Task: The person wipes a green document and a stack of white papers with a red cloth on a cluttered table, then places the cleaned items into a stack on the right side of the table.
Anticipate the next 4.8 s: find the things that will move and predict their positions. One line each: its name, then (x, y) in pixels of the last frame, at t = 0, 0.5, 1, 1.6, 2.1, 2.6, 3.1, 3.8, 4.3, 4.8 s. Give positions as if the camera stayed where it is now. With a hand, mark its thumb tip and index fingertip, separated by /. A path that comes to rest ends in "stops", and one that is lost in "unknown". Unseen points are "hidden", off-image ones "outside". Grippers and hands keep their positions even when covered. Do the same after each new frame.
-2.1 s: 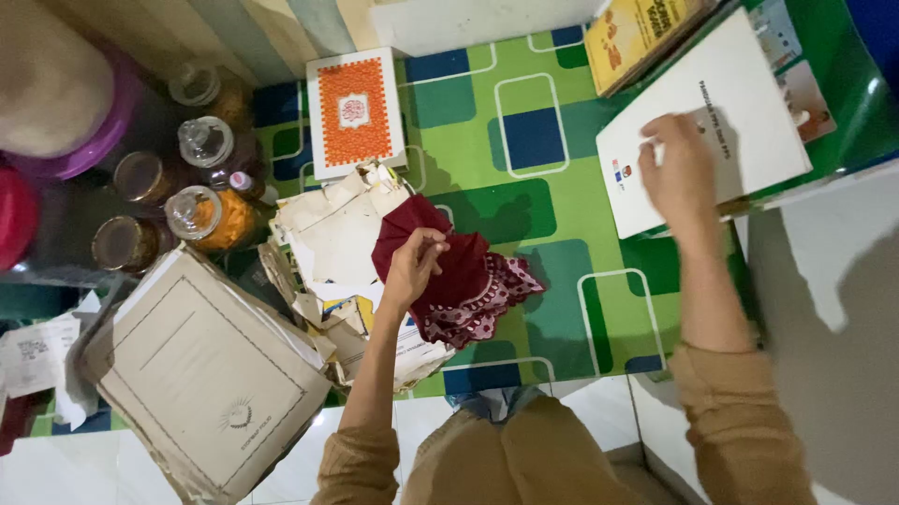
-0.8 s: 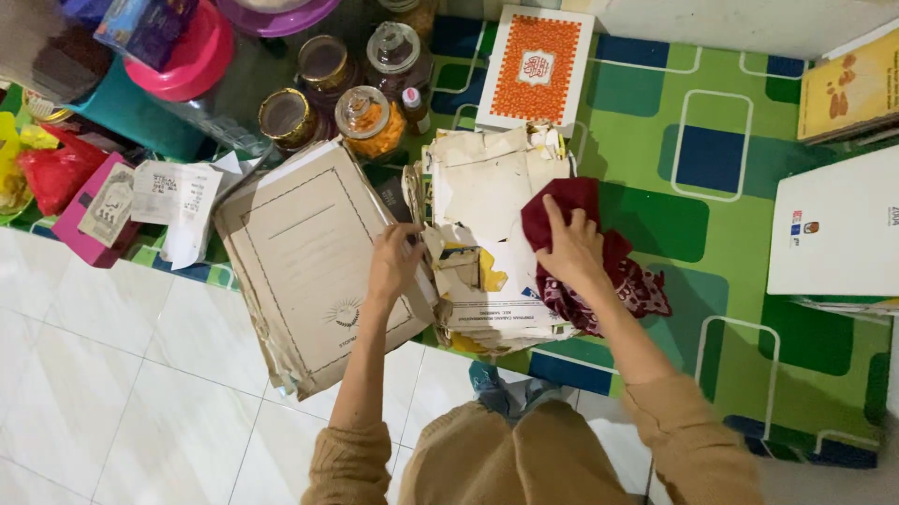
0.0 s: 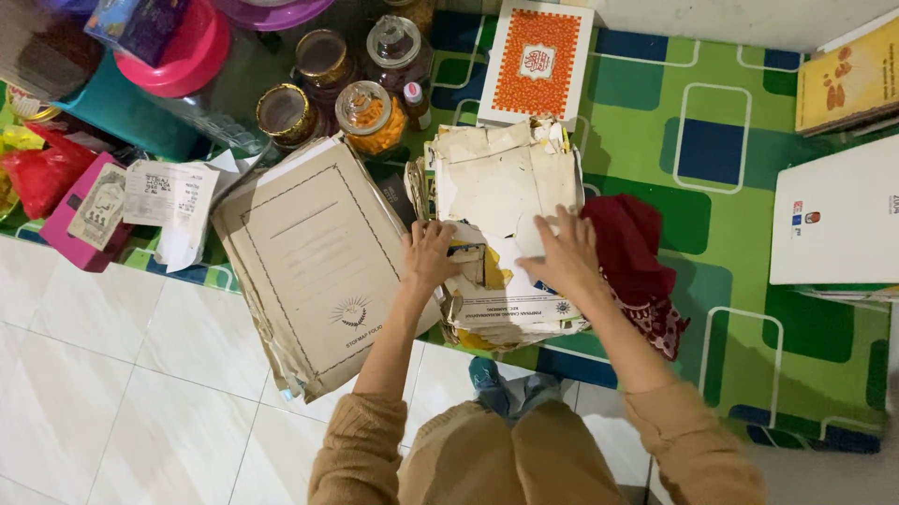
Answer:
bundle of torn white papers: (506, 230) (504, 224) (509, 224) (505, 223) (506, 222) (506, 221) (508, 217) (513, 216) (543, 208) (553, 204)
left hand: (460, 269)/(454, 231) (455, 248)/(450, 239) (438, 229)/(434, 212) (450, 239)/(442, 226) (452, 244)/(442, 220) (447, 244)/(442, 222) (446, 241)/(442, 223) (446, 239)/(444, 223) (425, 216)/(436, 208) (452, 223)/(457, 176)
right hand: (519, 263)/(537, 224) (536, 242)/(540, 236) (575, 227)/(571, 226) (561, 227)/(574, 222) (562, 227)/(571, 222) (558, 223)/(570, 224) (542, 216)/(546, 207) (551, 230)/(548, 208) (595, 222)/(592, 205) (600, 221)/(597, 200)

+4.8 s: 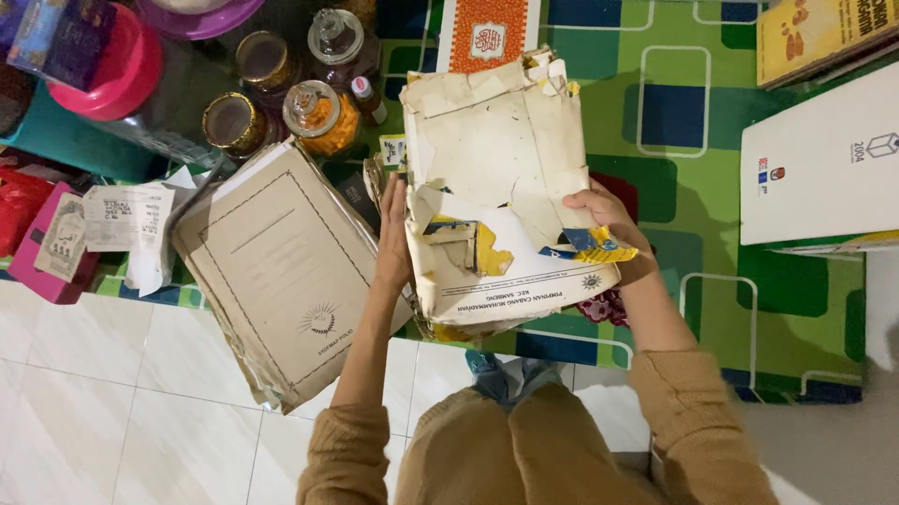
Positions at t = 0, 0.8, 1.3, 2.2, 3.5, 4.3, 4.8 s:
bundle of torn white papers: (503, 194) (501, 216) (501, 216) (467, 139) (457, 167) (322, 167) (177, 225)
left hand: (404, 224)/(404, 174) (426, 223)/(422, 191) (420, 227)/(418, 198) (415, 201)/(404, 199) (443, 228)/(423, 210) (312, 216)/(298, 201) (95, 246)/(98, 246)
right hand: (564, 202)/(560, 180) (554, 199)/(543, 185) (565, 189)/(560, 190) (578, 128)/(558, 181) (544, 157)/(542, 168) (447, 123)/(445, 113) (348, 173)/(336, 154)

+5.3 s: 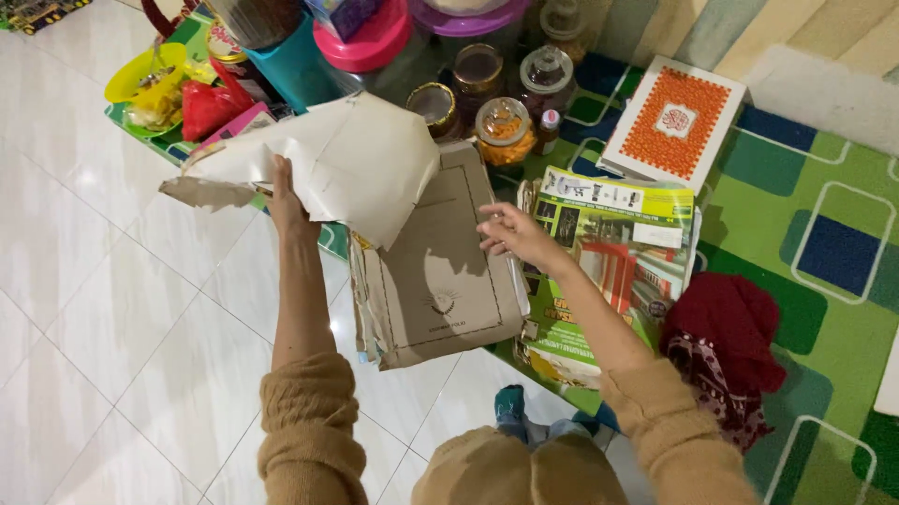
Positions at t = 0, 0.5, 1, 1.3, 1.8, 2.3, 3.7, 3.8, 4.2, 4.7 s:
bundle of torn white papers: (330, 166) (330, 151) (340, 169) (345, 178) (357, 186) (357, 184) (351, 160) (352, 161) (352, 166) (352, 169)
left hand: (282, 149)/(293, 154) (277, 123)/(279, 138) (297, 131)/(301, 168) (293, 156)/(297, 188) (301, 188)/(317, 198) (356, 227)/(353, 234) (350, 184)/(333, 187) (352, 190)/(344, 196) (351, 215)/(327, 223) (466, 224)/(465, 211)
right hand: (484, 225)/(480, 209) (487, 230)/(483, 216) (502, 232)/(497, 219) (504, 235)/(498, 223) (502, 237)/(497, 227) (496, 240)/(492, 230) (502, 246)/(496, 235) (504, 247)/(498, 236) (518, 252)/(512, 243) (612, 265)/(613, 253)

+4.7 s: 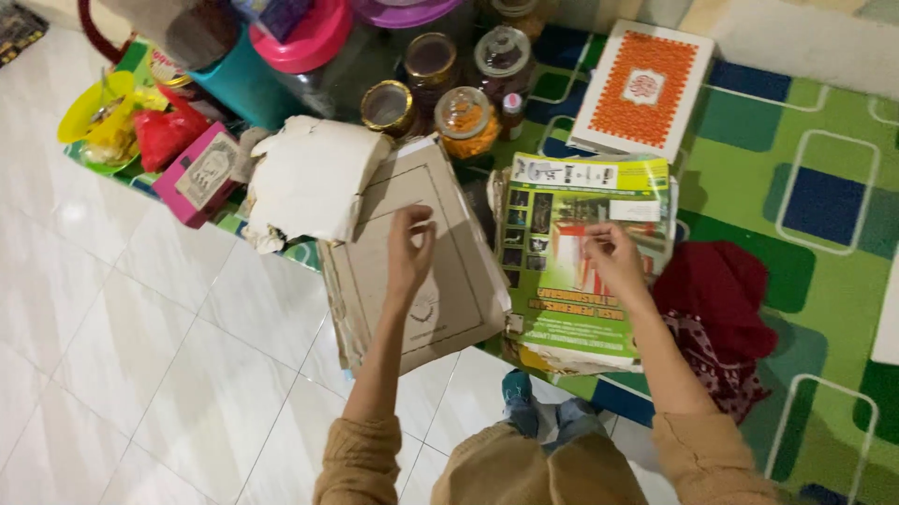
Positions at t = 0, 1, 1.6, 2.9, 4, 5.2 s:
dark red patterned cloth: (714, 320) (714, 320) (714, 320) (708, 320) (739, 293) (651, 211)
green printed document: (584, 258) (591, 253) (641, 244) (616, 244) (594, 245) (618, 273)
left hand: (432, 224)/(429, 210) (543, 252)/(520, 229) (568, 245)/(543, 231) (537, 242)/(536, 220) (508, 240)/(507, 213) (531, 246)/(539, 217)
right hand: (589, 245)/(589, 232) (656, 265)/(670, 263) (716, 259)/(725, 256) (663, 308)/(694, 258) (787, 283)/(805, 265) (623, 210)/(625, 164)

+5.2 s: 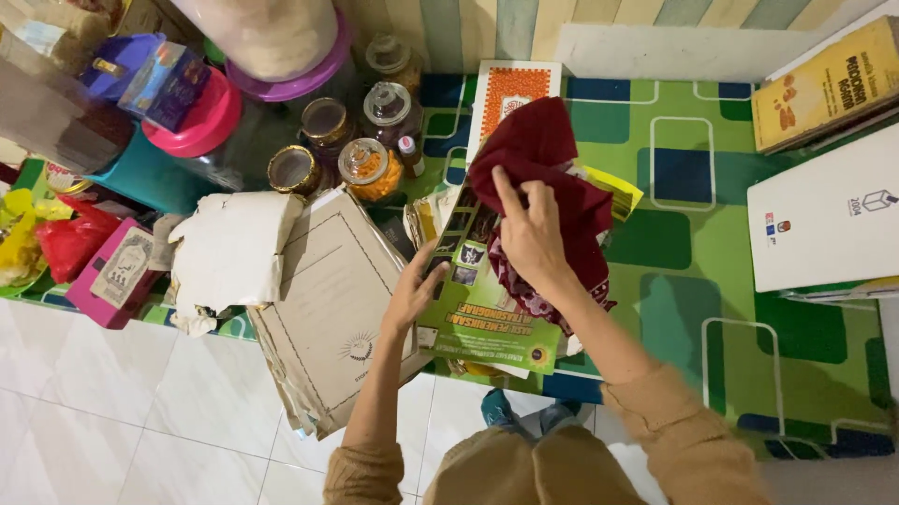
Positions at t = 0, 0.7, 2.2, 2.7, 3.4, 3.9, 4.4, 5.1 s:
dark red patterned cloth: (545, 210) (581, 247) (508, 302) (506, 327) (554, 281) (568, 307) (564, 325) (641, 275)
green printed document: (517, 267) (486, 251) (502, 243) (496, 249) (504, 250) (495, 236) (478, 199) (534, 236)
left hand: (443, 263)/(445, 235) (421, 261)/(416, 233) (441, 248)/(444, 225) (441, 254)/(440, 227) (439, 256)/(435, 233) (425, 247)/(421, 223) (404, 228)/(401, 202) (460, 241)/(478, 233)
right hand: (510, 213)/(497, 174) (563, 245)/(558, 203) (458, 324)/(431, 317) (473, 374)/(450, 362) (527, 283)/(507, 260) (552, 313)/(519, 303) (547, 326)/(512, 321) (660, 251)/(656, 220)

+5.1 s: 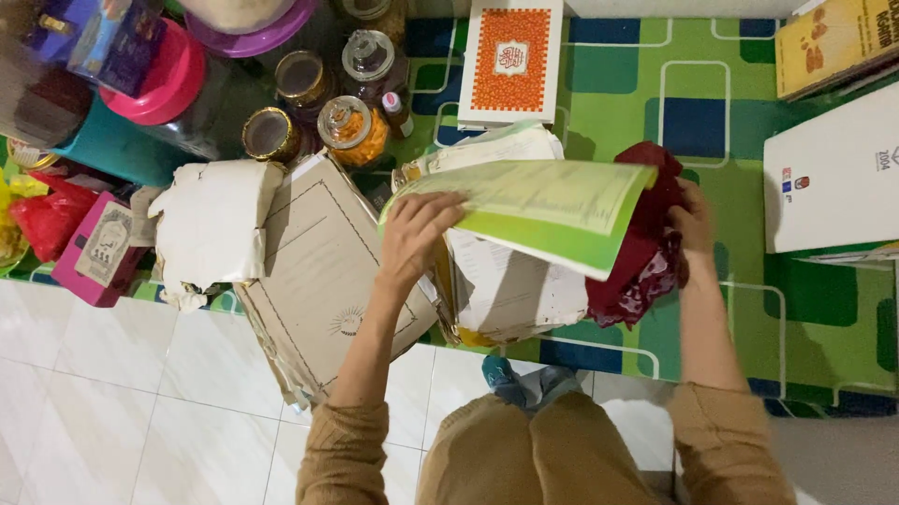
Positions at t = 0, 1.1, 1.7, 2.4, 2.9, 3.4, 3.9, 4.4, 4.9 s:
dark red patterned cloth: (643, 241) (596, 254) (571, 249) (554, 240) (543, 224) (539, 250) (530, 273) (553, 292) (574, 262)
green printed document: (527, 208) (519, 264) (519, 264) (522, 262) (517, 268) (526, 257) stops
left hand: (447, 216)/(466, 206) (497, 338)/(498, 298) (441, 266)/(423, 242) (439, 272)/(429, 240) (439, 270)/(430, 240) (429, 262)/(427, 241) (406, 239)/(421, 253) (436, 260)/(423, 243) (436, 261)/(427, 242)
right hand: (665, 216)/(662, 182) (589, 226)/(560, 201) (509, 259)/(520, 199) (485, 238)/(461, 194) (469, 204)/(449, 167) (457, 250)/(430, 214) (452, 293)/(429, 280) (482, 307)/(449, 284) (503, 237)/(491, 198)

